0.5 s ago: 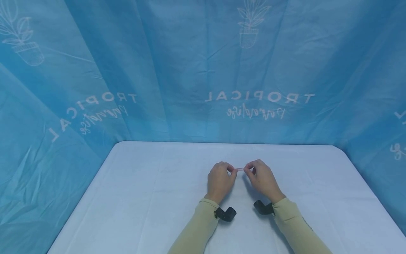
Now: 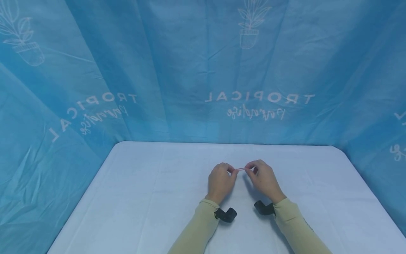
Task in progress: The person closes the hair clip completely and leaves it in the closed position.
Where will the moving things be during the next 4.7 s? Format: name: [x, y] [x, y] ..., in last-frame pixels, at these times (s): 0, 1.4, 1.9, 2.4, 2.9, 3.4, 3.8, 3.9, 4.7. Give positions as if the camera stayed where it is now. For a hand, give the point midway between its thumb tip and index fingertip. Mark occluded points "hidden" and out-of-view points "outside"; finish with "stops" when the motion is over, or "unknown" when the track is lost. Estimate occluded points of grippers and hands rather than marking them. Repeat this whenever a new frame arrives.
pink snap hair clip: [241, 169] [244, 173] [244, 175] [244, 177] [242, 177] [238, 175] [233, 175] stops
left hand: [237, 171] [243, 177] [244, 179] [244, 180] [242, 179] [238, 178] [234, 176] stops
right hand: [247, 169] [249, 167] [249, 168] [248, 169] [245, 171] [241, 170] [236, 171] stops

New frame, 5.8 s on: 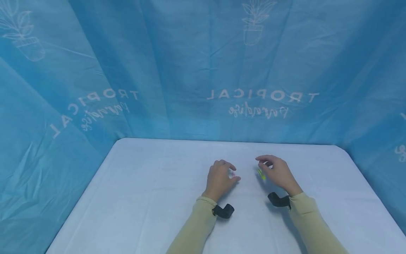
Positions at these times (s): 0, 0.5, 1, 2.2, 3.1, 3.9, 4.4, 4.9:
yellow snap hair clip: [262, 175] [262, 175] [262, 175] [259, 175] [255, 176] [253, 175] stops
left hand: [238, 174] [251, 177] [259, 180] [258, 181] [254, 180] [250, 176] [248, 173] [248, 173]
right hand: [259, 162] [262, 164] [261, 167] [263, 172] [257, 171] [258, 172] [256, 173] [256, 175]

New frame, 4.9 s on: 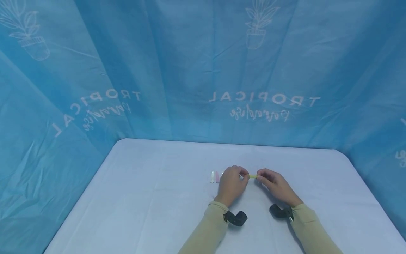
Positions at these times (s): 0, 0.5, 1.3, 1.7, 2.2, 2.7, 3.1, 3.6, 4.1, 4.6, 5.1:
left hand: [249, 175] [249, 176] [249, 178] [249, 179] [249, 179] [250, 180] [248, 179] [252, 179] [255, 183] stops

